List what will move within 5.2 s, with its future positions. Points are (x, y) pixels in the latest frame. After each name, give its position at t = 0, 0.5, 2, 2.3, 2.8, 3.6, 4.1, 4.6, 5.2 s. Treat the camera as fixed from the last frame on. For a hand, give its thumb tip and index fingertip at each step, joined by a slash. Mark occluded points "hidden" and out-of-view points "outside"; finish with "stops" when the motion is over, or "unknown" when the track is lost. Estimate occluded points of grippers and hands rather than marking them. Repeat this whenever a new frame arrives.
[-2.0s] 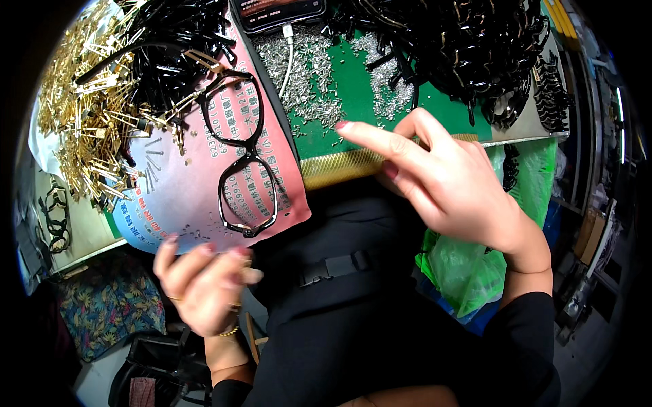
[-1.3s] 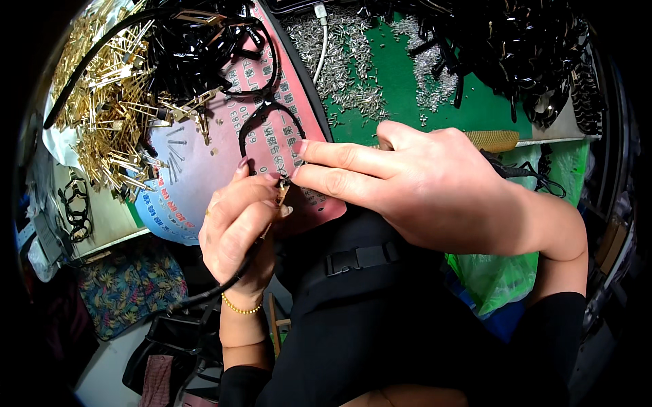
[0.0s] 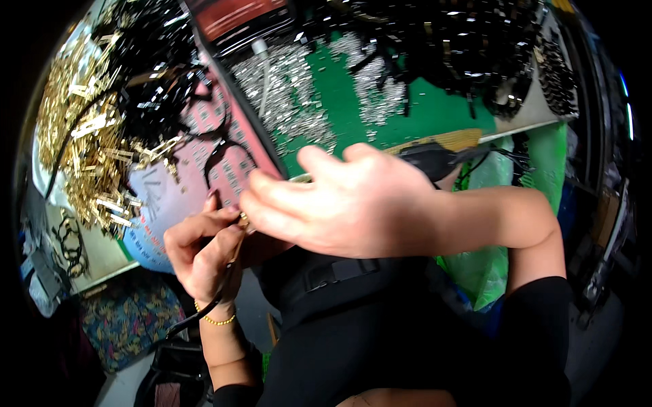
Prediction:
electric screwdriver: (426, 161) (417, 85) (498, 107) (485, 123) (440, 173) (427, 200) hidden hidden (410, 164)
black eyeglass frame: (221, 138) (118, 282) (73, 248) stops
black and gold temple arm: (221, 288) (218, 380) hidden hidden hidden hidden hidden hidden hidden
gold hinge piece: hidden hidden hidden (63, 202) (322, 183) (355, 215) (300, 192) (279, 182) (286, 171)
black temple arm: hidden hidden hidden hidden (435, 152) (422, 201) (288, 131) (250, 119) (284, 105)
left hand: (241, 226)/(231, 229) (194, 324)/(156, 281) (80, 204)/(81, 207) (61, 207)/(63, 201) (298, 183)/(291, 167) (351, 225)/(351, 213) (301, 196)/(307, 176) (286, 184)/(294, 167) (292, 179)/(300, 159)
right hand: (297, 209)/(278, 190) (420, 88)/(418, 66) (472, 102)/(473, 97) (458, 113)/(461, 110) (401, 144)/(406, 144) (376, 219)/(375, 198) (425, 165)/(398, 132) (422, 155)/(390, 133) (407, 168)/(367, 137)

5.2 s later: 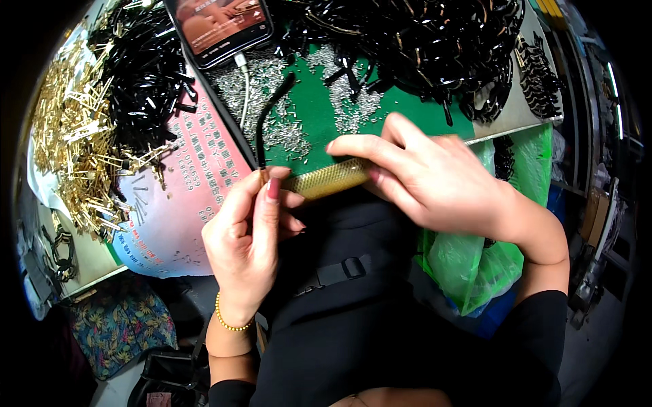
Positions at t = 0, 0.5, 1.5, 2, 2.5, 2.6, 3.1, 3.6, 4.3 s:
electric screwdriver: (383, 171) (394, 236) (243, 124) (476, 171) (449, 132) (450, 132) (454, 135) (401, 189) (404, 186)
gold hinge piece: (265, 179) (274, 172) (140, 197) (136, 190) (126, 238) (113, 246) (166, 249) (245, 248) (278, 257)
black temple arm: (263, 116) (291, 108) (168, 164) (174, 171) (162, 222) (151, 231) (187, 267) (238, 308) (287, 319)
black temple arm: hidden hidden (197, 140) (438, 130) (439, 130) (439, 130) (440, 129) (397, 132) (395, 172)
gold hinge piece: hidden hidden hidden hidden hidden hidden (122, 198) (297, 181) (327, 202)
left hand: (270, 186)/(278, 168) (282, 184)/(275, 160) (155, 180)/(140, 172) (142, 178)/(135, 167) (128, 215)/(114, 190) (115, 214)/(102, 188) (107, 217)/(109, 210) (274, 207)/(274, 179) (309, 214)/(312, 193)
right hand: (380, 175)/(340, 146) (333, 199)/(302, 162) (224, 159)/(216, 119) (437, 151)/(437, 132) (422, 127)/(430, 126) (423, 127)/(432, 126) (422, 133)/(428, 130) (354, 135)/(345, 150) (351, 185)/(350, 181)

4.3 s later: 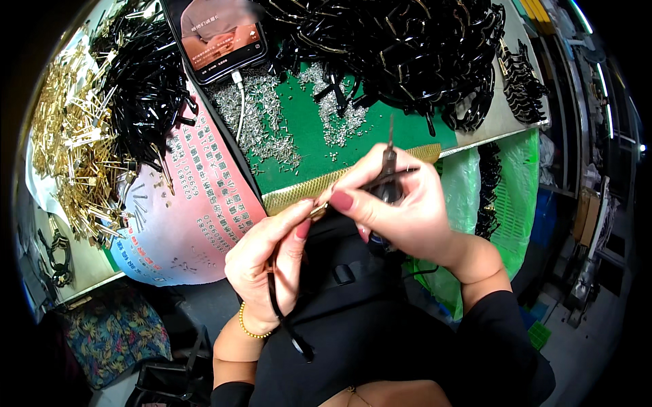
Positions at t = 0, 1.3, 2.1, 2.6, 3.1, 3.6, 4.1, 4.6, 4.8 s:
electric screwdriver: (386, 193) hidden (375, 222) (350, 224) (327, 225) (308, 227) (330, 195) (351, 166) (358, 166)
gold hinge piece: (272, 263) (285, 237) (252, 232) hidden hidden hidden (158, 254) (151, 198) (174, 220)
black temple arm: (282, 321) (236, 258) (220, 252) hidden hidden hidden (128, 301) (105, 167) (130, 186)
black temple arm: (379, 181) (267, 128) (252, 125) (196, 254) (132, 170) (173, 171) (83, 219) (110, 137) (141, 159)
gold hinge piece: (317, 211) (297, 184) (263, 181) (242, 186) (221, 191) (200, 196) (151, 203) (164, 152) (198, 175)
black eyeglass frame: hidden hidden hidden hidden (487, 106) (264, 242) (227, 198) (239, 208) (256, 248)
left hand: (300, 222)/(302, 202) (300, 193)/(305, 174) (266, 193)/(268, 168) (235, 195)/(237, 169) (182, 205)/(183, 173) (202, 197)/(207, 173) (155, 205)/(160, 172) (170, 162)/(173, 144) (200, 184)/(200, 165)
right hand: (338, 193)/(337, 191) (376, 170)/(343, 147) (316, 202)/(287, 170) (363, 191)/(357, 147) (504, 100)/(507, 93) (294, 239)/(284, 198) (348, 182)/(313, 165) (350, 181)/(298, 161) (350, 188)/(291, 167)

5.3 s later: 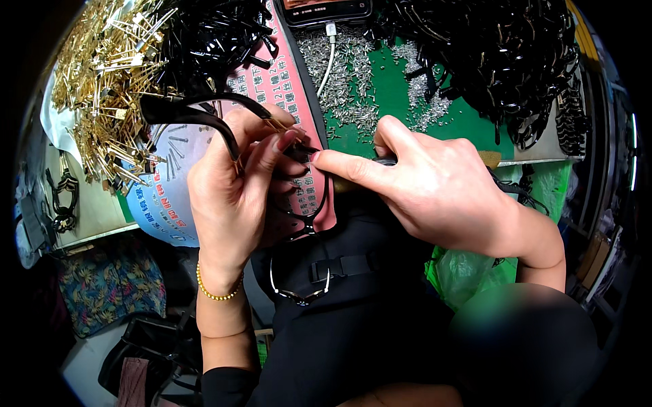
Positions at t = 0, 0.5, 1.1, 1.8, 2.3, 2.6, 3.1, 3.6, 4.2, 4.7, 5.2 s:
electric screwdriver: (387, 162) (384, 160) (377, 157) (436, 152) (425, 154) (415, 157) hidden hidden hidden hidden (465, 160)
gold hinge piece: (239, 167) (245, 165) (251, 162) (214, 174) (191, 183) (220, 195) (274, 216) (275, 199) (280, 205) (283, 185) (280, 202)
black temple arm: (199, 116) (213, 107) (230, 97) (158, 162) (118, 214) (151, 236) (212, 269) (209, 244) (239, 274) (237, 277) (234, 281)
black temple arm: (219, 97) (230, 88) (243, 78) (158, 16) (154, 20) (154, 20) (116, 7) (133, 4) (113, 21) (116, 17) (123, 23)
gold hinge piece: (280, 128) (283, 125) (287, 121) (240, 43) (234, 46) (234, 46) (227, 10) (220, 3) (214, 10) (218, 8) (221, 12)
black eyeglass frame: (307, 226) (306, 227) (309, 226) (286, 142) (282, 143) (282, 143) (279, 99) stops
left hand: (275, 137)/(281, 117) (280, 153)/(287, 138) (283, 136)/(286, 121) (194, 51)/(189, 20) (178, 184)/(176, 165) (272, 236)/(256, 236) (293, 205)/(276, 203) (277, 189)/(284, 184) (279, 191)/(276, 183) (282, 193)/(278, 184) (295, 202)/(279, 194)
right hand: (392, 179)/(333, 158) (387, 176)/(330, 152) (373, 166)/(321, 144) (417, 166)/(383, 135) (414, 168)/(377, 146) (415, 171)/(364, 143) (379, 194)/(320, 174) (379, 193)/(322, 169) (384, 194)/(326, 171) (379, 193)/(327, 174) (346, 186)/(323, 161)

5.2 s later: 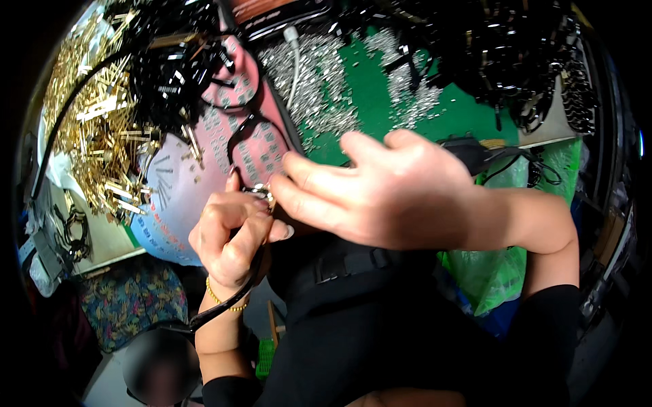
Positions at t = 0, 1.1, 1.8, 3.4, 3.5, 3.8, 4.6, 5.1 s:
electric screwdriver: (458, 155) (514, 138) (452, 116) (462, 199) (458, 200) (446, 222) (457, 161) (443, 190)
gold hinge piece: hidden hidden hidden (182, 197) (184, 196) (337, 209) (307, 211) (293, 163)
black temple arm: hidden hidden hidden (410, 190) (405, 192) (385, 210) (305, 172) (290, 82)
left hand: (285, 215)/(263, 214) (91, 223)/(65, 229) unknown
right hand: (332, 195)/(304, 174) (486, 105)/(494, 110) (448, 140)/(422, 122) (411, 213)/(378, 175) (411, 210)/(379, 173) (400, 230)/(373, 200) (450, 171)/(446, 136) (436, 151)/(407, 120)

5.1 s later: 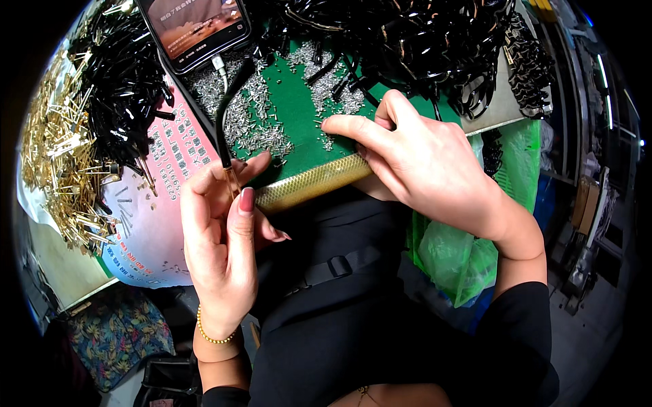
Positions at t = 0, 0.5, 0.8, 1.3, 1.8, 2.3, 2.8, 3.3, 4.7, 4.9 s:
electric screwdriver: (376, 189) (357, 225) (370, 243) (307, 186) (249, 135) (427, 162) (385, 165) (391, 172) hidden (364, 180)
gold hinge piece: (232, 182) (239, 184) (247, 181) (121, 231) (144, 220) (189, 240) (254, 264) hidden (232, 229) (234, 227)
black temple arm: (223, 107) (246, 113) (263, 118) (90, 217) (169, 186) (78, 274) (278, 308) (290, 294) (188, 232) (190, 220)
black temple arm: hidden hidden hidden hidden (201, 142) (384, 147) (366, 138) (330, 173) (222, 121) (233, 115)
gold hinge piece: (149, 177) (149, 177) (149, 177) (149, 177) (149, 177) (119, 221) (295, 209) (299, 206) (244, 182) (247, 180)
left hand: (240, 192)/(227, 159) (245, 194)/(249, 173) (249, 195)/(240, 170) (130, 223)/(119, 207) (146, 199)/(138, 206) (125, 224)/(116, 198) (286, 224)/(280, 212) (293, 224)/(293, 214) (248, 189)/(258, 166) (250, 188)/(265, 167)
right hand: (373, 153)/(338, 127) (303, 215)/(270, 177) (302, 212)/(278, 175) (195, 136)/(166, 110) (243, 152)/(235, 115) (376, 177)/(377, 164) (321, 160)/(341, 150) (366, 177)/(368, 146) (378, 153)/(339, 126) (353, 189)/(305, 147)

